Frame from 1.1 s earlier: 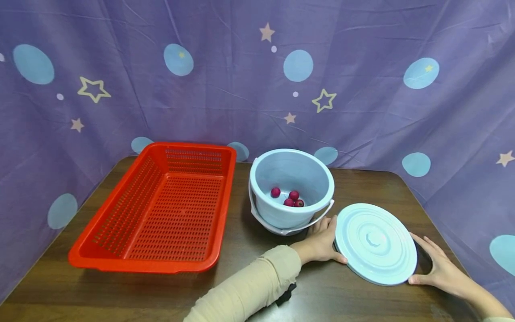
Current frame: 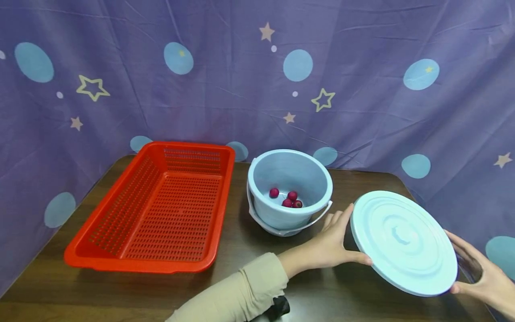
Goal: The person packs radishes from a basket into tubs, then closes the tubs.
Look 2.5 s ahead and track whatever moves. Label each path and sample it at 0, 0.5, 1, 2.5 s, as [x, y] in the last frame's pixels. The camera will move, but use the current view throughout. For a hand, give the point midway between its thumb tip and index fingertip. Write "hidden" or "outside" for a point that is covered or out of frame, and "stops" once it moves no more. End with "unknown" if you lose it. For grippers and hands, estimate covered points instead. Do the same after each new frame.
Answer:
light blue round lid: [403, 241] [392, 229] [353, 210] [295, 182]
left hand: [357, 230] [343, 215] [310, 199] [250, 177]
right hand: [435, 254] [422, 242] [384, 224] [324, 192]

